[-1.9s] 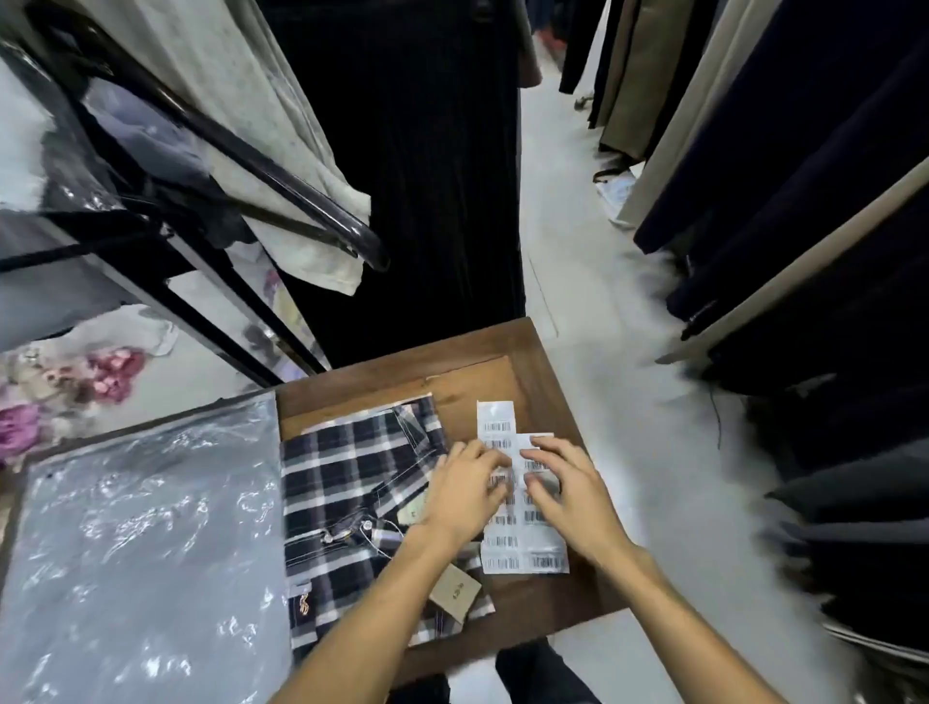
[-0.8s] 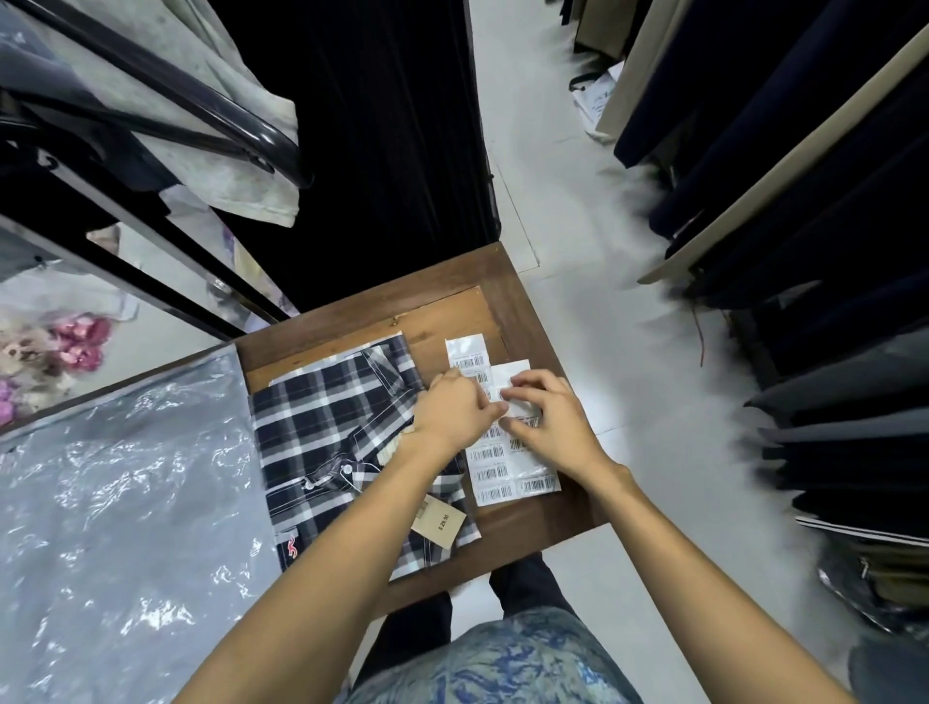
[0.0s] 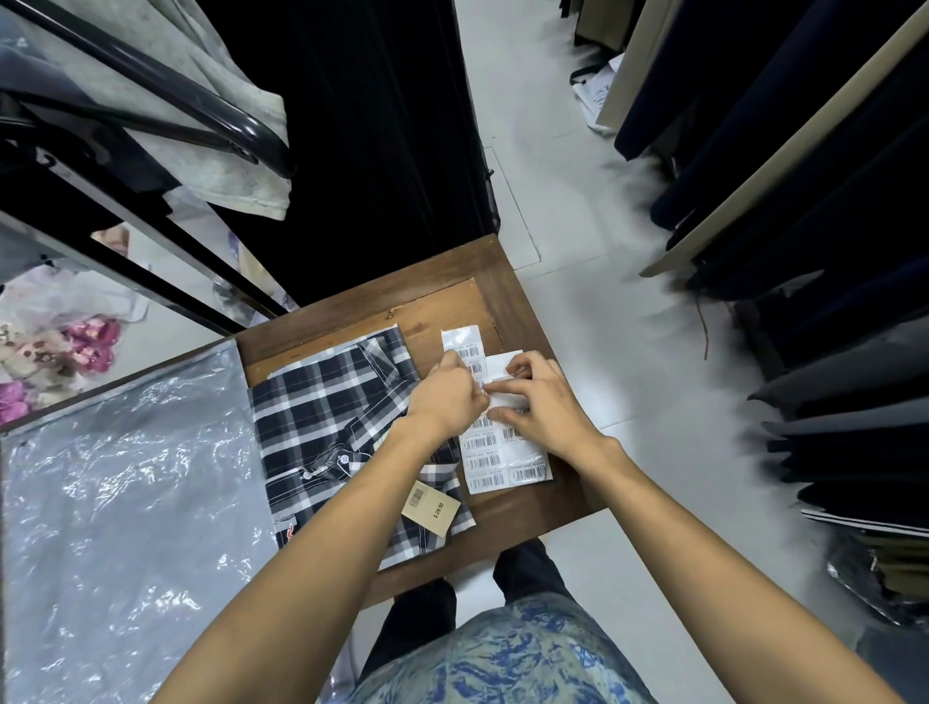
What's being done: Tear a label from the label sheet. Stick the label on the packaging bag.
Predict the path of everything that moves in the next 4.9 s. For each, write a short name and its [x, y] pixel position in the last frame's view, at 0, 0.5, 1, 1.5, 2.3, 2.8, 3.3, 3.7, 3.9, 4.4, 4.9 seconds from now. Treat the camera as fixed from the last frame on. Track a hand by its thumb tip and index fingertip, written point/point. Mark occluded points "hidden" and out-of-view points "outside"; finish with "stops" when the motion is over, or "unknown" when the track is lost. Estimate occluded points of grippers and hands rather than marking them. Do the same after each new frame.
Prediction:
small white barcode label: hidden [484, 400] [480, 399] [476, 400] [471, 398] [462, 401] [451, 401] [402, 385] [405, 386] [366, 360] [345, 363]
left hand: [481, 394]/[466, 408] [473, 396]/[461, 411] [463, 395]/[455, 412] [455, 397]/[444, 414] [448, 396]/[436, 418] [432, 397]/[421, 420] [422, 396]/[409, 417] [386, 385]/[378, 396] [387, 384]/[379, 394] [362, 364]/[355, 384] [355, 371]/[357, 381]
right hand: [491, 412]/[489, 385] [490, 411]/[489, 381] [491, 411]/[489, 382] [491, 412]/[490, 383] [493, 412]/[491, 383] [492, 413]/[491, 383] [490, 414]/[488, 386] [492, 416]/[489, 389] [483, 419]/[487, 405] [393, 370]/[391, 369] [348, 359]/[354, 363]

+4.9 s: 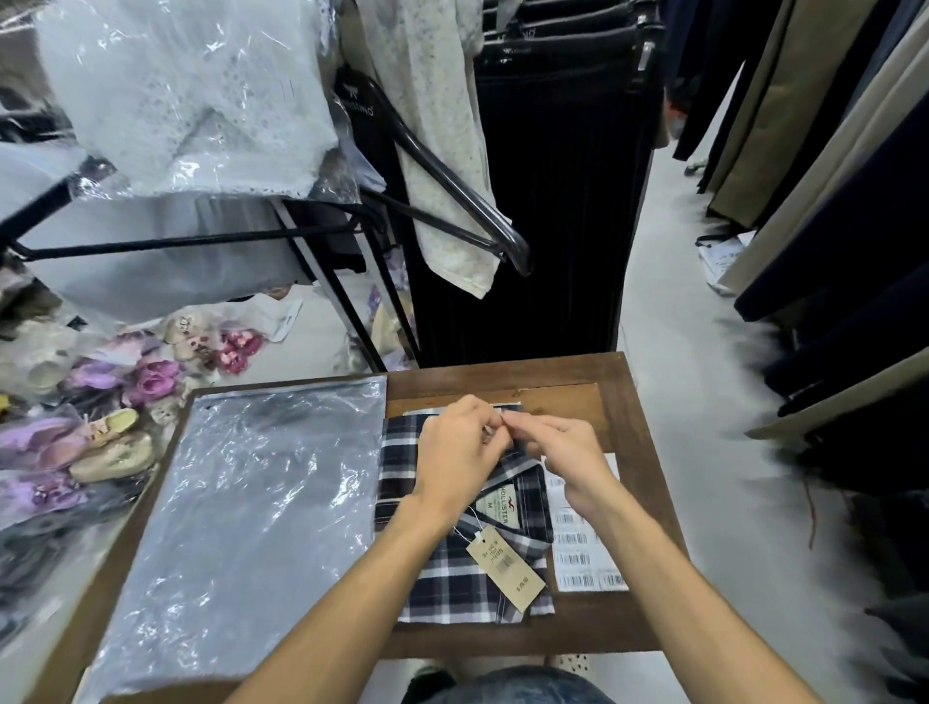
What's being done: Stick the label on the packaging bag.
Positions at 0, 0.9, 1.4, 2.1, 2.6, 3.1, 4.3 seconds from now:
small white barcode label: [498, 417] [429, 420] [272, 426] [130, 413] [145, 403] [190, 404] [203, 408]
left hand: [502, 426]/[500, 435] [411, 421]/[399, 403] [255, 425]/[261, 427] [107, 413]/[108, 409] [127, 401]/[109, 393] [182, 405]/[150, 407] [193, 411]/[171, 408]
right hand: [505, 414]/[505, 419] [449, 411]/[437, 416] [280, 428]/[291, 424] [141, 415]/[151, 386] [162, 405]/[174, 388] [206, 403]/[215, 393] [214, 405]/[230, 394]

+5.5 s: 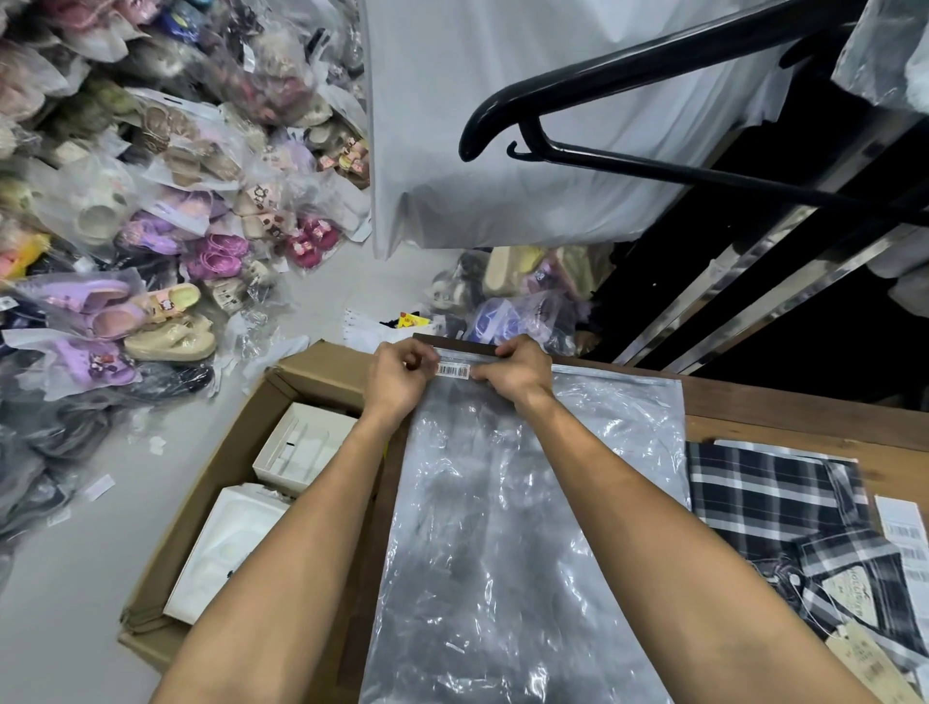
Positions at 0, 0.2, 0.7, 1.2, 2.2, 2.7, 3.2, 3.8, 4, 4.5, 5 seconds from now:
right hand: [474, 372]/[494, 355] [475, 369]/[477, 357] [476, 383]/[476, 365] [462, 386]/[457, 376] [467, 381]/[458, 372] [487, 385]/[467, 376] [436, 365]/[445, 360] [471, 372]/[440, 351] [480, 379]/[451, 351] [502, 412]/[457, 365] [490, 404]/[457, 367]

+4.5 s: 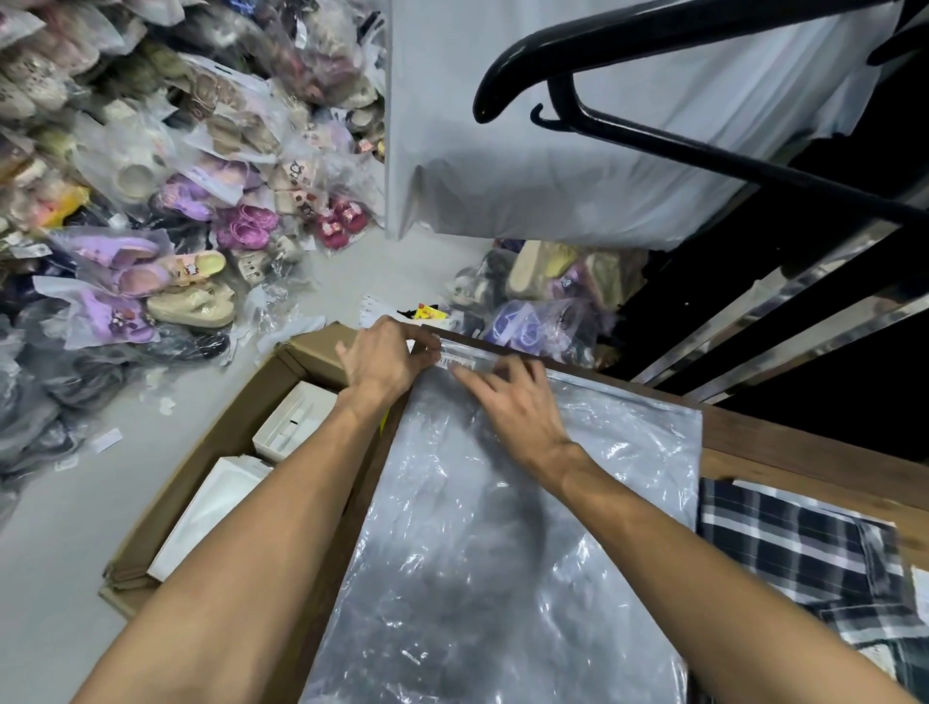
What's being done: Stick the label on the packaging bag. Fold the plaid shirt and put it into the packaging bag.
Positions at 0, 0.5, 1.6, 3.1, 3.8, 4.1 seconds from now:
small white barcode label: [453, 361] [455, 361] [456, 365] [536, 388] [590, 422] [612, 418]
clear grey plastic packaging bag: [515, 534] [515, 534] [527, 534] [559, 620] [534, 660] [503, 622]
folded plaid shirt: [813, 595] [813, 595] [813, 595] outside outside outside
left hand: [436, 349]/[435, 342] [431, 347]/[435, 345] [440, 353]/[447, 346] [617, 617]/[629, 499] [530, 673]/[620, 573] [498, 640]/[609, 599]
right hand: [505, 418]/[463, 363] [493, 408]/[463, 365] [498, 387]/[478, 348] [745, 663]/[744, 592] [735, 692]/[738, 610] [710, 691]/[718, 609]

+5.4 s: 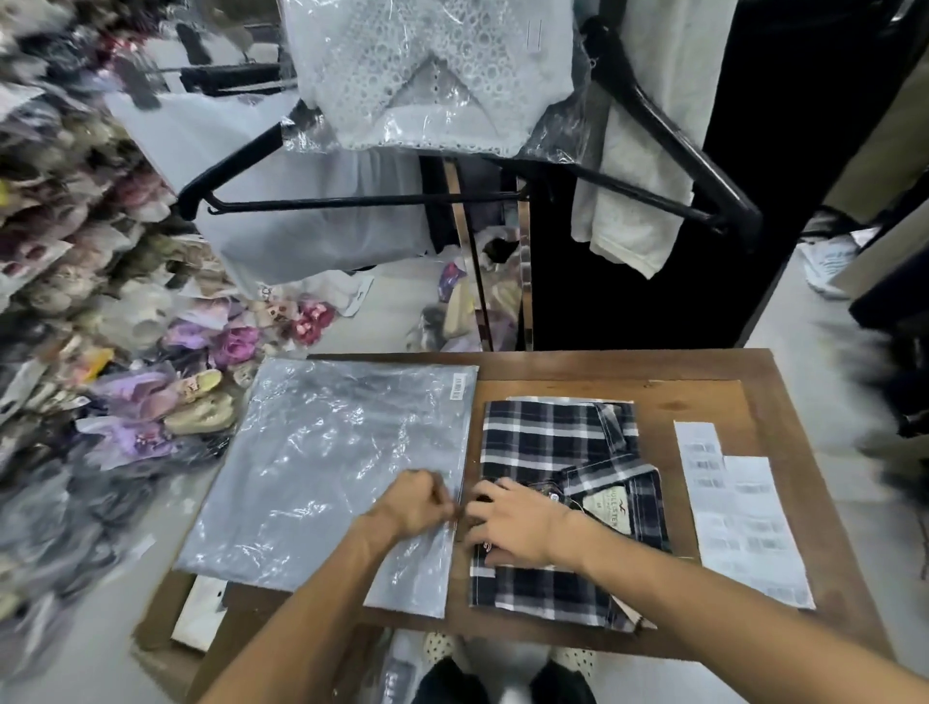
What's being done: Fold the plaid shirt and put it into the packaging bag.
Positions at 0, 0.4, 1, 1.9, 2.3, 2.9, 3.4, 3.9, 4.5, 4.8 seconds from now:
small white barcode label: [457, 386] [457, 386] [450, 379] [439, 368] [449, 387] [456, 383] [452, 384] stops
clear grey plastic packaging bag: [345, 472] [346, 470] [335, 461] [316, 453] [321, 465] [325, 449] [323, 457] [318, 472] [322, 481] [326, 479]
folded plaid shirt: [566, 508] [556, 503] [548, 498] [548, 493] [527, 490] [524, 483] [526, 478] [519, 486] [515, 492] [512, 489]
left hand: [454, 507]/[447, 510] [439, 504]/[442, 507] [396, 486]/[395, 492] [369, 429]/[336, 456] [415, 480]/[388, 499] [410, 473]/[391, 492] [409, 484]/[386, 500] [427, 480]/[402, 507] [440, 489]/[419, 509] [445, 494]/[425, 512]
right hand: [487, 562]/[467, 538] [466, 537]/[462, 531] [444, 482]/[444, 475] [444, 484]/[443, 478] [439, 422]/[447, 422] [405, 518]/[453, 510] [452, 480]/[457, 502] [422, 498]/[429, 510] [460, 490]/[464, 466] [477, 522]/[488, 452]

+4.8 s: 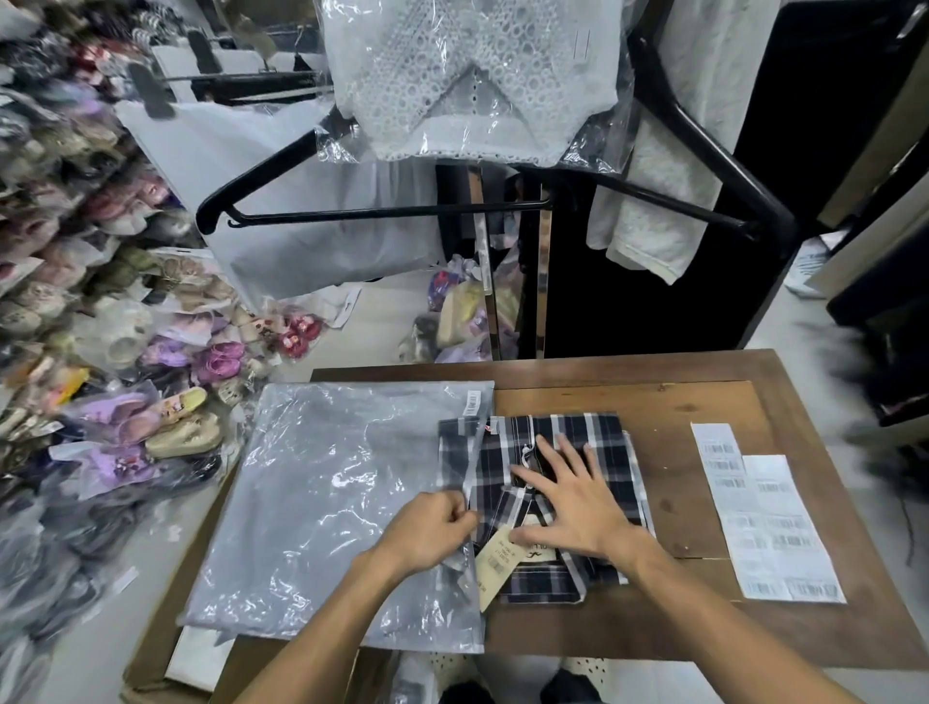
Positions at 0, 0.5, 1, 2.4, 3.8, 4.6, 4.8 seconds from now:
small white barcode label: [472, 402] [470, 403] [468, 398] [476, 388] [485, 392] stops
clear grey plastic packaging bag: [354, 501] [353, 506] [354, 505] [357, 487] [367, 492] stops
folded plaid shirt: [544, 501] [535, 506] [532, 513] [504, 491] [438, 503] [368, 501] [342, 504]
left hand: [477, 510]/[459, 529] [482, 513]/[462, 532] [475, 478]/[469, 496] [475, 475]/[469, 486] [499, 475]/[487, 487] [485, 506]/[493, 493] [483, 505]/[492, 490]
right hand: [510, 536]/[512, 463] [494, 487]/[507, 449] [520, 432]/[519, 434] [557, 472]/[554, 471] [531, 475]/[534, 466] [528, 447]/[461, 477] [500, 454]/[448, 488]

